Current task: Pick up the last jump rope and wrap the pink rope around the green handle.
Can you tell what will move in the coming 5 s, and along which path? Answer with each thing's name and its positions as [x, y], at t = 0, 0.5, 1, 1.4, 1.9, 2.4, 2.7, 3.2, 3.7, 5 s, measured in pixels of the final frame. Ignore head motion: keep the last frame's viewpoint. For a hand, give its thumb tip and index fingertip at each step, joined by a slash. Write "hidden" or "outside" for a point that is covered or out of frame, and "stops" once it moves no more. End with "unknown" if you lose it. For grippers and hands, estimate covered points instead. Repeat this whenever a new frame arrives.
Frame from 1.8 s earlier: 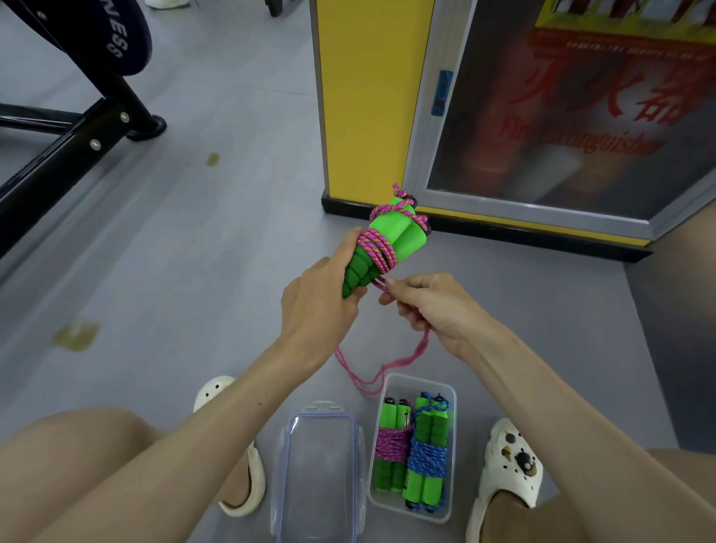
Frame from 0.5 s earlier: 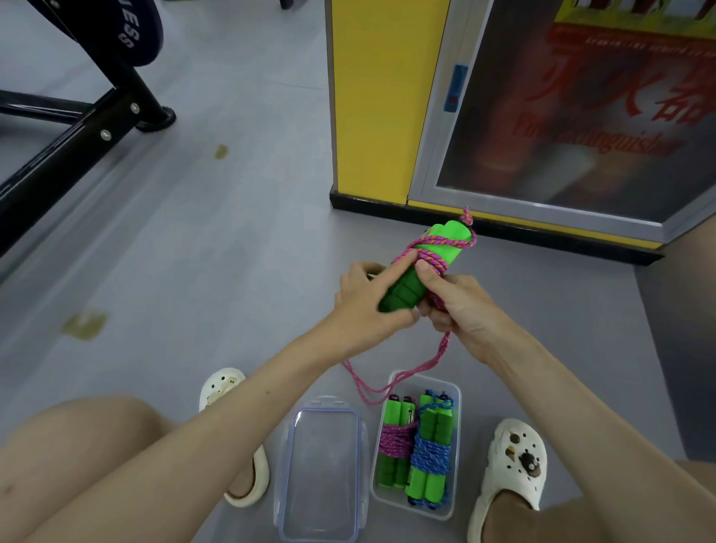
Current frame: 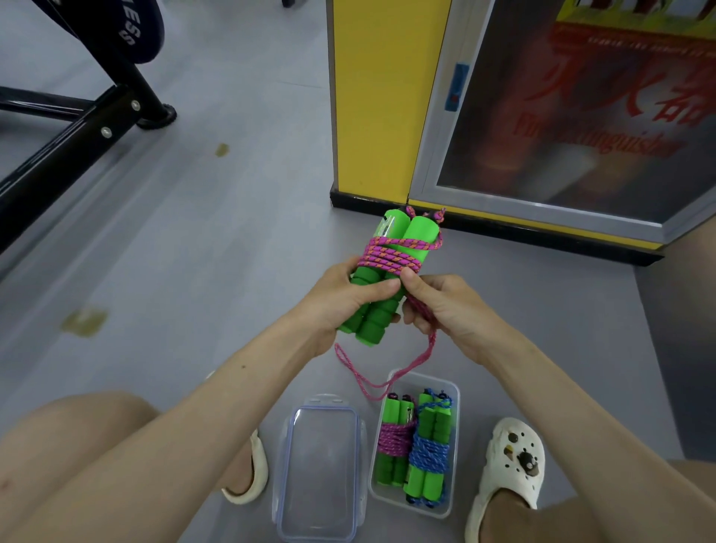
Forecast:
pink jump rope with green handles: [388, 266] [361, 246] [329, 240] [305, 229] [298, 229] [355, 260] [362, 260] [365, 262] [396, 258] [395, 265]
left hand: [402, 283]/[393, 270] [373, 265]/[361, 245] [345, 256]/[326, 235] [328, 241]/[300, 223] [319, 242]/[293, 222] [370, 275]/[355, 262] [376, 278]/[363, 262] [376, 281]/[358, 248] [399, 300]/[389, 246] [367, 301]/[374, 234]
right hand: [397, 267]/[392, 301] [410, 273]/[402, 289] [404, 274]/[396, 293] [408, 280]/[405, 302] [406, 264]/[411, 266] [366, 305]/[365, 291] [383, 293]/[372, 290] [386, 280]/[375, 298] [399, 287]/[394, 303] [398, 293]/[383, 306]

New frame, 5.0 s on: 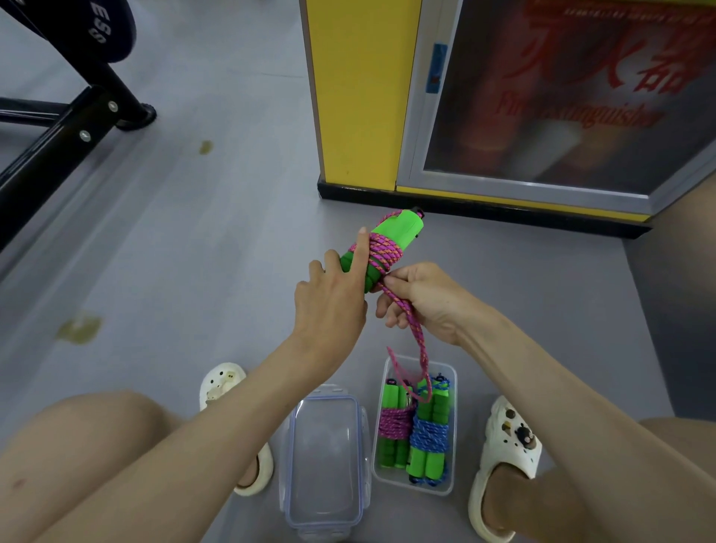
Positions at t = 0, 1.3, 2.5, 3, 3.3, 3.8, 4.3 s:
left hand: [355, 289]/[358, 222] [396, 279]/[395, 267] [403, 287]/[393, 273] [386, 277]/[383, 264] [388, 282]/[381, 262] [384, 285]/[366, 251] [363, 288]/[365, 243]
right hand: [385, 279]/[371, 293] [397, 249]/[387, 287] [390, 236]/[369, 281] [404, 283]/[401, 283] [412, 273]/[403, 290] [395, 291]/[389, 300] [384, 307]/[374, 307]

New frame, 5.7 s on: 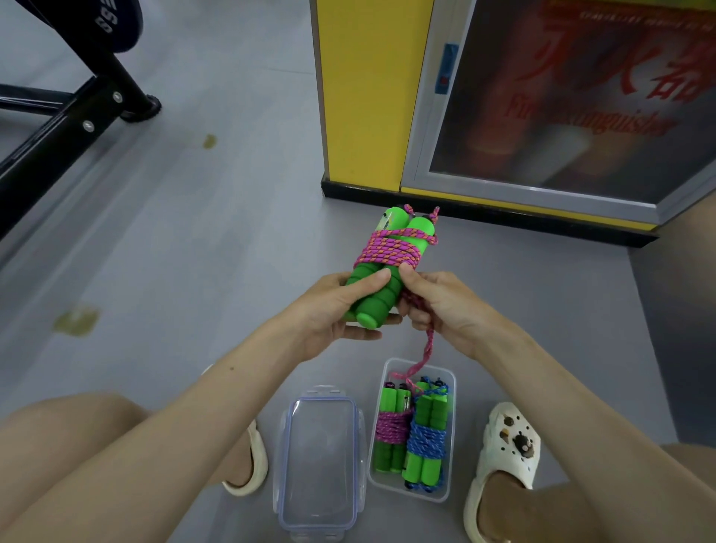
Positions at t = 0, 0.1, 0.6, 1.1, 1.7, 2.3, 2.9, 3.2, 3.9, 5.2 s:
pink jump rope with green handles: [390, 257] [386, 256] [387, 255] [376, 251] [392, 264] [409, 248] [380, 266] [379, 268] [313, 245] [321, 246]
left hand: [389, 277]/[392, 286] [392, 280]/[386, 278] [388, 283]/[367, 257] [374, 269]/[351, 241] [356, 307]/[353, 282] [390, 270]/[385, 244] [407, 291]/[383, 267] [400, 290]/[378, 267] [346, 271]/[315, 250] [345, 271]/[318, 250]
right hand: [395, 264]/[395, 295] [395, 267]/[392, 297] [392, 290]/[390, 307] [390, 291]/[388, 312] [376, 279]/[376, 310] [398, 258]/[409, 286] [394, 290]/[398, 313] [396, 299]/[400, 302] [461, 305]/[471, 320] [474, 319]/[455, 322]

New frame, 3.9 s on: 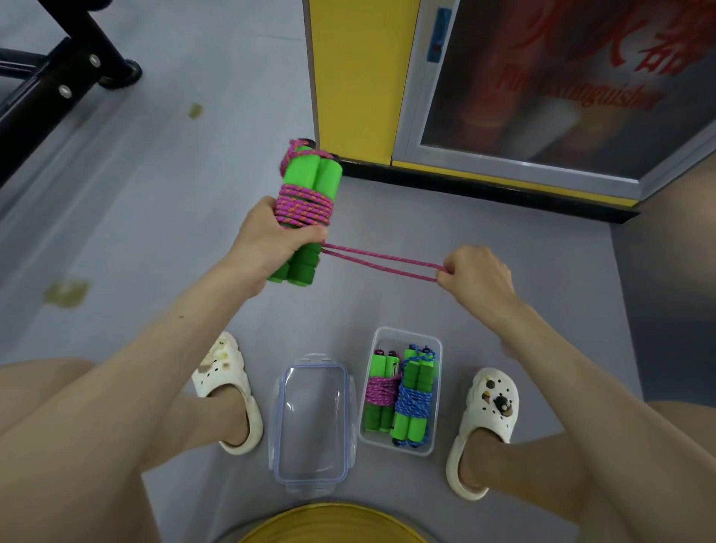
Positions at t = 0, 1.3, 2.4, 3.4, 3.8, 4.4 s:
pink jump rope with green handles: [304, 210] [312, 212] [391, 251] [388, 242] [388, 245] [411, 236]
left hand: [337, 234]/[307, 214] [336, 235]/[309, 216] [400, 282]/[383, 231] [343, 278]/[372, 224] [348, 264]/[376, 222] [403, 237]/[390, 210]
right hand: [447, 271]/[456, 285] [460, 284]/[441, 287] [402, 258]/[399, 285] [396, 266]/[391, 283] [401, 257]/[402, 266] [429, 217]/[438, 250]

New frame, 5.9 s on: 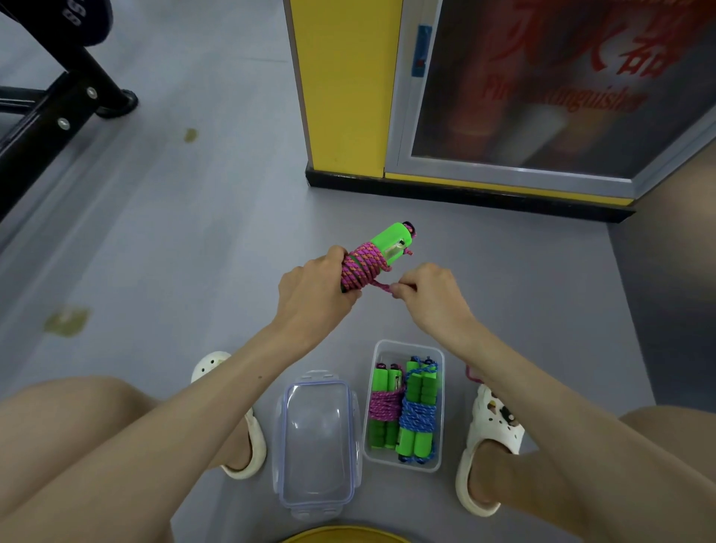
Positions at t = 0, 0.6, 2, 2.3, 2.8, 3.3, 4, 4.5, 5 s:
pink jump rope with green handles: [364, 265] [368, 262] [358, 269] [360, 273] [379, 267] [359, 269] [358, 271] [362, 276] [350, 279]
left hand: [360, 280]/[342, 250] [361, 276]/[344, 247] [373, 294]/[351, 264] [357, 290]/[346, 244] [385, 269]/[358, 240] [382, 290]/[366, 270] [367, 251]/[362, 259] [360, 273]/[366, 270] [356, 270]/[351, 276]
right hand: [394, 283]/[401, 303] [394, 276]/[389, 291] [380, 279]/[378, 307] [371, 282]/[365, 305] [387, 250]/[400, 279] [377, 265]/[381, 282] [373, 267]/[382, 265] [378, 265]/[388, 267] [371, 285]/[360, 265]

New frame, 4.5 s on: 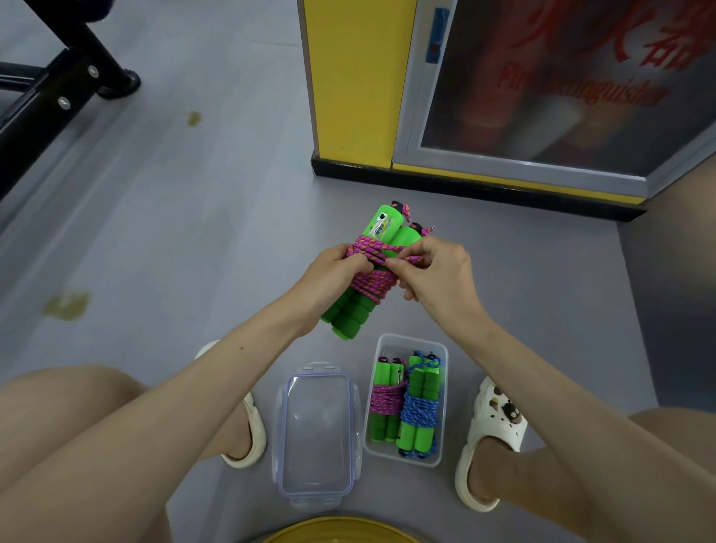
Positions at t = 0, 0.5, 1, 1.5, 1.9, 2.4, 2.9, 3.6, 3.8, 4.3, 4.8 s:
pink jump rope with green handles: [371, 269] [359, 271] [362, 273] [363, 270] [369, 273] [377, 269] [367, 277] [373, 289] [368, 285] [367, 286] [361, 289]
left hand: [369, 265]/[375, 262] [366, 262]/[360, 268] [372, 261]/[366, 270] [370, 260]/[364, 267] [373, 259]/[364, 265] [379, 253]/[369, 259] [366, 257]/[357, 271] [368, 266]/[358, 287] [362, 260]/[353, 284] [361, 261]/[352, 284] [361, 263]/[353, 271]
right hand: [388, 258]/[398, 260] [381, 278]/[370, 257] [384, 259]/[379, 266] [387, 250]/[386, 256] [392, 256]/[392, 260] [395, 250]/[398, 253] [379, 269]/[376, 265] [382, 277]/[385, 285] [378, 277]/[379, 280] [370, 273]/[369, 274] [368, 280]/[368, 291]

